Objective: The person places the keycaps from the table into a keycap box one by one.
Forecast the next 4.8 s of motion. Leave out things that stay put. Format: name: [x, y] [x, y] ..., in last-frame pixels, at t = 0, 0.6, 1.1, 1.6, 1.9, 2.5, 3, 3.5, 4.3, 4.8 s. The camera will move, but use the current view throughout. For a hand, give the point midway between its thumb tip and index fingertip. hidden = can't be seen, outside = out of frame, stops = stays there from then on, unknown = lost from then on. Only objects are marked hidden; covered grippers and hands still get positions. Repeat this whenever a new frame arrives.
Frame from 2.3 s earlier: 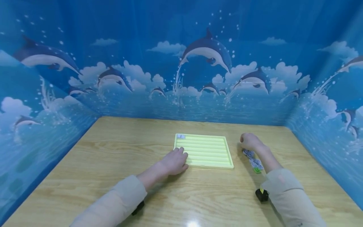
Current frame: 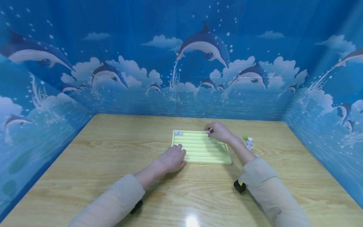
pale lavender keycap: [208, 132] [197, 130] [189, 130] [185, 132] stops
right hand: [206, 132] [195, 131] [188, 130] [185, 133] [185, 134] [185, 134] [185, 134] [185, 133] [188, 132] [203, 132]

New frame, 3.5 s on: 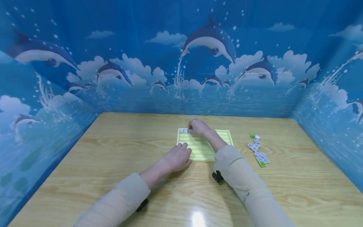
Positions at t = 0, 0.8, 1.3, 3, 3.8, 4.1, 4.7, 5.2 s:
pale lavender keycap: [258, 137] [258, 137] [258, 137] hidden hidden hidden [253, 131] [245, 130]
right hand: [190, 132] [193, 131] [208, 130] [255, 137] [259, 137] unknown

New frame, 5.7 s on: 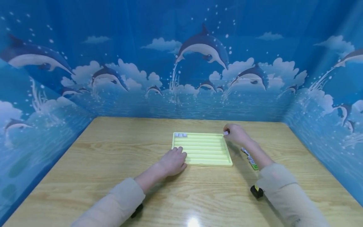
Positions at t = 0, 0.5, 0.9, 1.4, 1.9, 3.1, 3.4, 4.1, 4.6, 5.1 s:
pale lavender keycap: [226, 133] [219, 132] [214, 132] [204, 134] [197, 133] [190, 135] stops
right hand: [224, 133] [217, 132] [211, 133] [204, 134] [196, 135] [190, 136] stops

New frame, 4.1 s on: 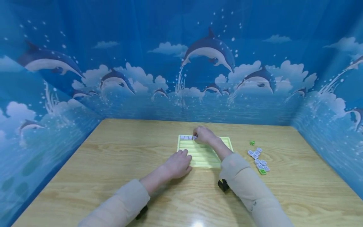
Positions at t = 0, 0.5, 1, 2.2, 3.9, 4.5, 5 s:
pale lavender keycap: [259, 150] [259, 150] [259, 150] hidden hidden hidden [249, 139]
right hand: [194, 139] [195, 139] [194, 137] [231, 141] unknown

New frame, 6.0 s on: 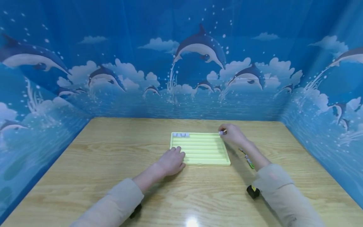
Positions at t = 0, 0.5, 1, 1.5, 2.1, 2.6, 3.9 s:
pale lavender keycap: [221, 133] [214, 133] [207, 132] [198, 132] [193, 134] stops
right hand: [220, 133] [211, 133] [204, 134] [196, 134] [192, 135] stops

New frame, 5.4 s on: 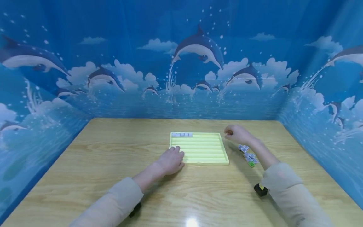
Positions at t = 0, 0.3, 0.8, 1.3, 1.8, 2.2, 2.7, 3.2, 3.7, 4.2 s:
pale lavender keycap: [240, 147] [240, 147] hidden hidden hidden [233, 141] [231, 139] [229, 138] [228, 136] [224, 137]
right hand: [225, 135] [234, 139] [236, 145] [237, 146] [235, 145] [233, 143] [231, 139] [227, 138] [225, 137] [221, 138]

